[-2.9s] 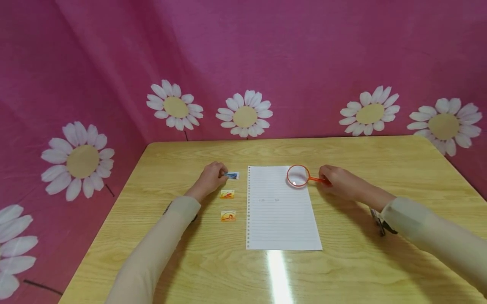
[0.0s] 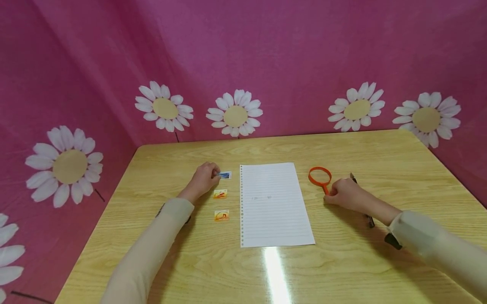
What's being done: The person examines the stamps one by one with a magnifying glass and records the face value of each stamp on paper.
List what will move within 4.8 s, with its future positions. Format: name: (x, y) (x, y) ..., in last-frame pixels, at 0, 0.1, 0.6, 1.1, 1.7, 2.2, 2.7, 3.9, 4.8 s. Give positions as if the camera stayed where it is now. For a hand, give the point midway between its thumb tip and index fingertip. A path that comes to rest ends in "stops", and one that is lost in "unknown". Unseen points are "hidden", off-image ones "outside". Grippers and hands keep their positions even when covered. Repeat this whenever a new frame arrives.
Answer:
black pen: (362, 200) (362, 200) (362, 200) (362, 200) (362, 200) (364, 202) (365, 202) (367, 203) (375, 180)
left hand: (224, 174) (224, 174) (226, 173) (239, 191) (245, 212) (251, 230) (251, 236) stops
right hand: (329, 198) (328, 198) (332, 191) (338, 184) (347, 178) (350, 179) (350, 179) (357, 184) (338, 180)

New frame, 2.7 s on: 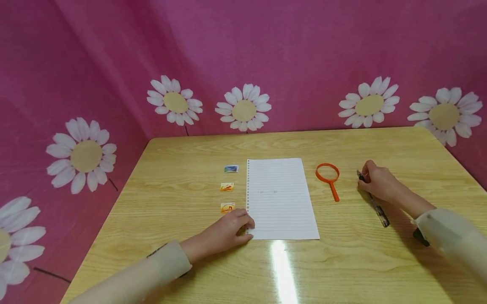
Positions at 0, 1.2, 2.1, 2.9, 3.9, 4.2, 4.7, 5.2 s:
black pen: (372, 199) (374, 201) (382, 176) (353, 183) (322, 179) (316, 178) stops
right hand: (359, 177) (366, 182) (346, 177) (325, 185) (303, 185) (299, 186) stops

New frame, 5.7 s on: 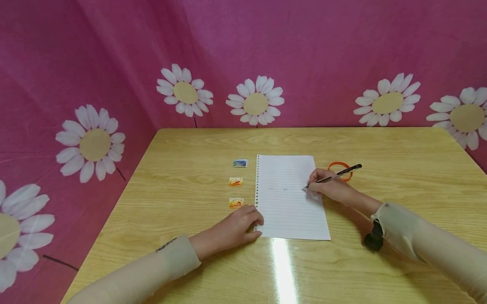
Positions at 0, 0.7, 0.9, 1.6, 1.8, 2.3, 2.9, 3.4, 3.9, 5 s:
black pen: (333, 177) (334, 177) (335, 178) (335, 176) (338, 176) (337, 178) (337, 177) (338, 178) (340, 180) (350, 181)
right hand: (310, 184) (311, 184) (311, 185) (311, 184) (312, 184) (312, 185) (312, 185) (313, 185) (312, 184) (320, 180)

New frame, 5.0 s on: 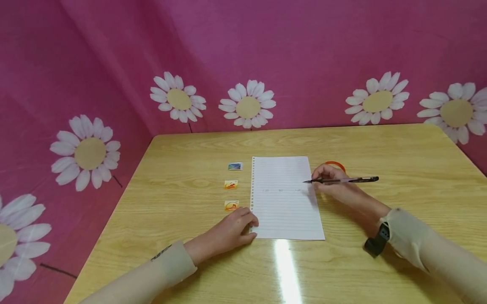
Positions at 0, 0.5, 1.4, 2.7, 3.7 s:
black pen: (342, 180) (355, 180) (387, 181) (402, 182) hidden
right hand: (313, 180) (324, 179) (350, 177) (374, 166) unknown

